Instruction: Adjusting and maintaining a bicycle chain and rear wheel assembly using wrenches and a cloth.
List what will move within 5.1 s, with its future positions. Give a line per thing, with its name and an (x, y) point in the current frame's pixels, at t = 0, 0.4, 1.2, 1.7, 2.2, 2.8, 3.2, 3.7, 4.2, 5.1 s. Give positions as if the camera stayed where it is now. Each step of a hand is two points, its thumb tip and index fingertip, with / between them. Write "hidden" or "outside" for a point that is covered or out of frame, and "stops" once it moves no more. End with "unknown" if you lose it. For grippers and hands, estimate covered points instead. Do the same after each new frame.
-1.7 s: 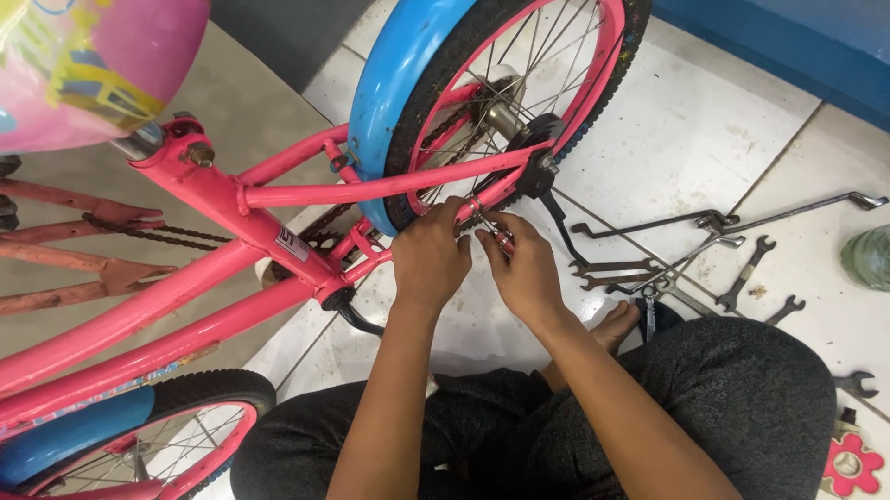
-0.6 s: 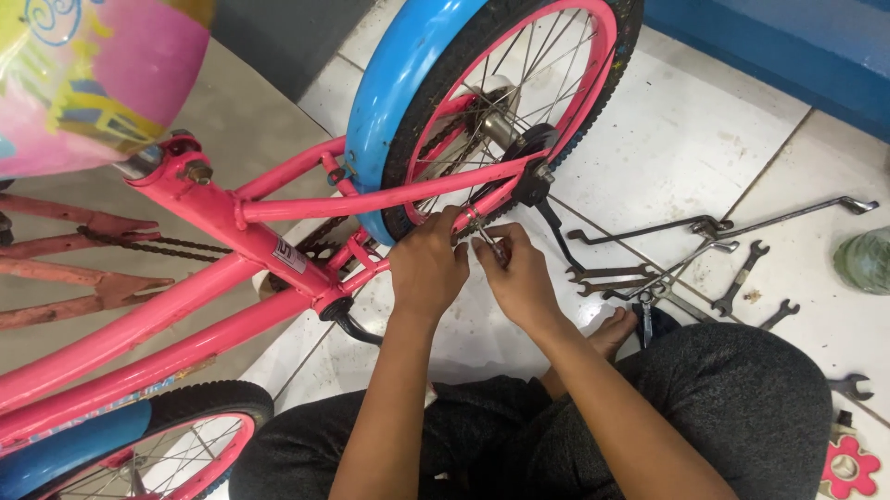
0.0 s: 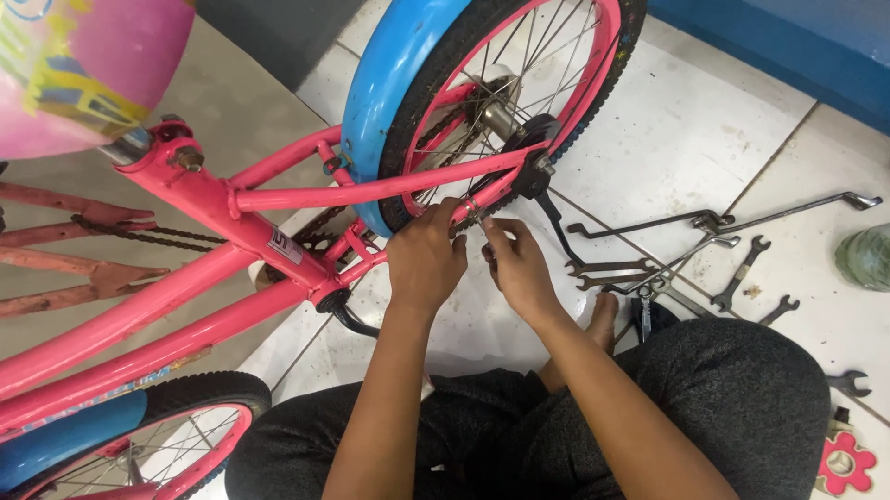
right hand: (490, 221)/(486, 234) (492, 225)/(481, 232) (502, 221)/(489, 230) (489, 235)/(490, 233) (487, 224)/(487, 226) (500, 226)/(486, 228) (479, 230)/(491, 233) (474, 233)/(488, 231) (482, 226)/(474, 236) (483, 226)/(484, 232)

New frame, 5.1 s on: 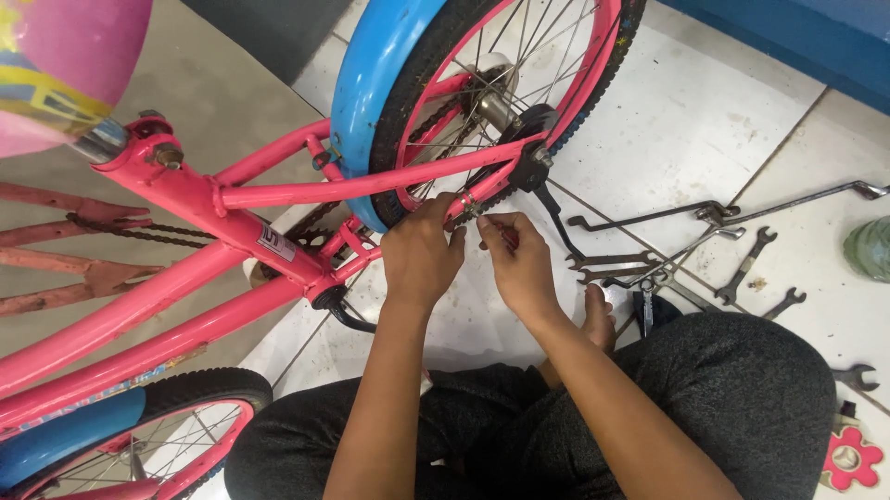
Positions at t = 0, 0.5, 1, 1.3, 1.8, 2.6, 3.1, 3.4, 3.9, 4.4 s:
small red-handled screwdriver: (501, 235) (493, 231) (492, 229) (489, 230) (493, 229) (489, 231) (492, 227) (494, 230) (486, 236) (482, 224)
right hand: (481, 220)/(483, 225) (481, 219)/(476, 230) (479, 223)/(482, 226) (477, 227)/(483, 224) (486, 216)/(474, 226) (476, 230)/(485, 221) (483, 216)/(475, 220) (478, 237)/(482, 218) (492, 206)/(470, 227) (472, 221)/(479, 219)

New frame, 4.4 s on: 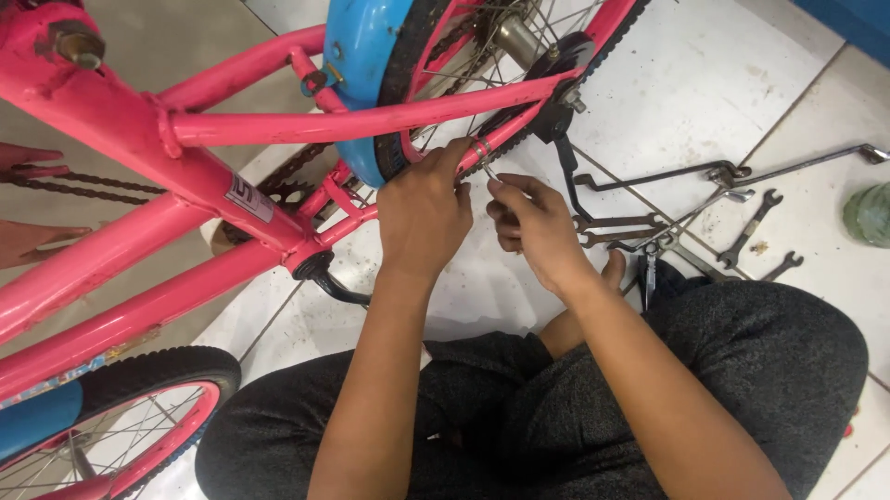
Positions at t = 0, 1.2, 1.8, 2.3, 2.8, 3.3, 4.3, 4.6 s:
small red-handled screwdriver: (501, 185) (510, 188) (531, 186) (532, 169) (535, 192) (522, 195) stops
left hand: (460, 190)/(468, 142) (484, 177)/(479, 146) (474, 169)/(473, 149) (477, 171)/(477, 152) (473, 175)/(482, 145) (472, 177)/(479, 144) (473, 189)/(470, 148) (473, 193)/(469, 148)
right hand: (492, 181)/(494, 180) (505, 180)/(493, 190) (531, 177)/(505, 177) (548, 170)/(507, 167) (521, 184)/(518, 175) (506, 191)/(510, 176) stops

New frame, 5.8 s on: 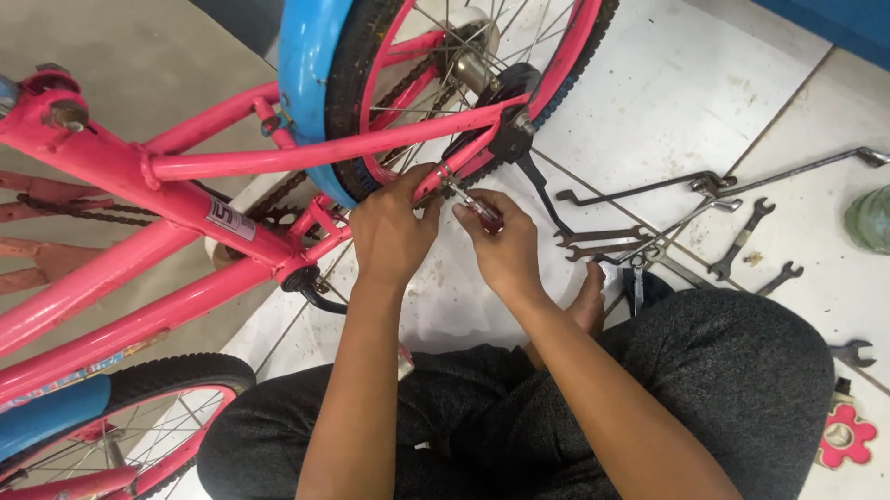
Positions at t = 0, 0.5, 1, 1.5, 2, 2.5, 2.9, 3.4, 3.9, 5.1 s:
small red-handled screwdriver: (478, 208) (471, 215) (457, 217) (457, 222) (458, 217) (454, 221) (464, 208) (470, 212) (465, 203) (471, 208)
left hand: (437, 204)/(432, 171) (432, 206)/(433, 174) (429, 206)/(432, 175) (424, 208)/(427, 175) (422, 210)/(422, 176) (424, 208)/(424, 177) (429, 206)/(427, 178) (434, 201)/(432, 183) (441, 204)/(436, 184) (437, 222)/(439, 201)
right hand: (456, 209)/(469, 200) (452, 208)/(468, 208) (460, 196)/(446, 220) (466, 191)/(450, 218) (439, 211)/(453, 211) (450, 200)/(444, 210) (457, 198)/(451, 207) (447, 202)/(465, 208) (473, 189)/(448, 212) (453, 204)/(465, 205)

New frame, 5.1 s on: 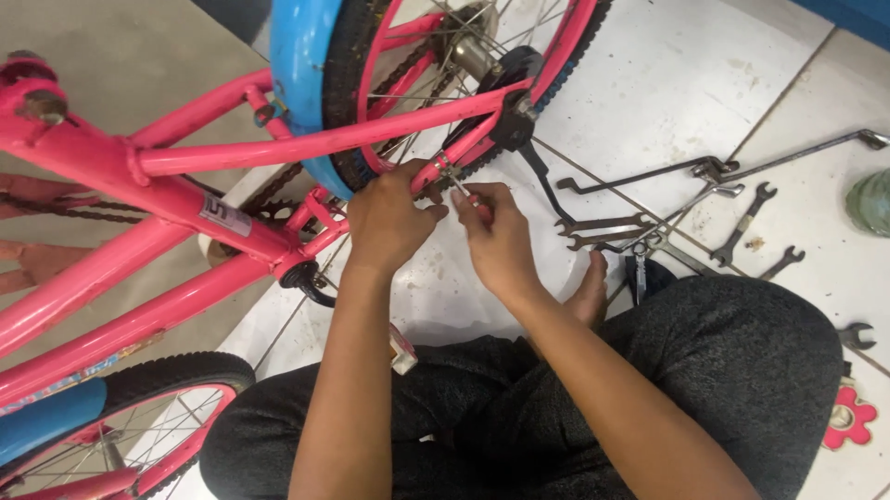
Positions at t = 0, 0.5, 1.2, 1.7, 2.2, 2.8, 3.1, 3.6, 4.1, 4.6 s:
right hand: (454, 196)/(466, 196) (452, 194)/(469, 190) (468, 181)/(451, 201) (456, 193)/(455, 196) (452, 198)/(465, 193) (457, 192)/(463, 190) (468, 177)/(450, 195) (478, 173)/(457, 196) (467, 179)/(452, 198) (453, 198)/(460, 195)

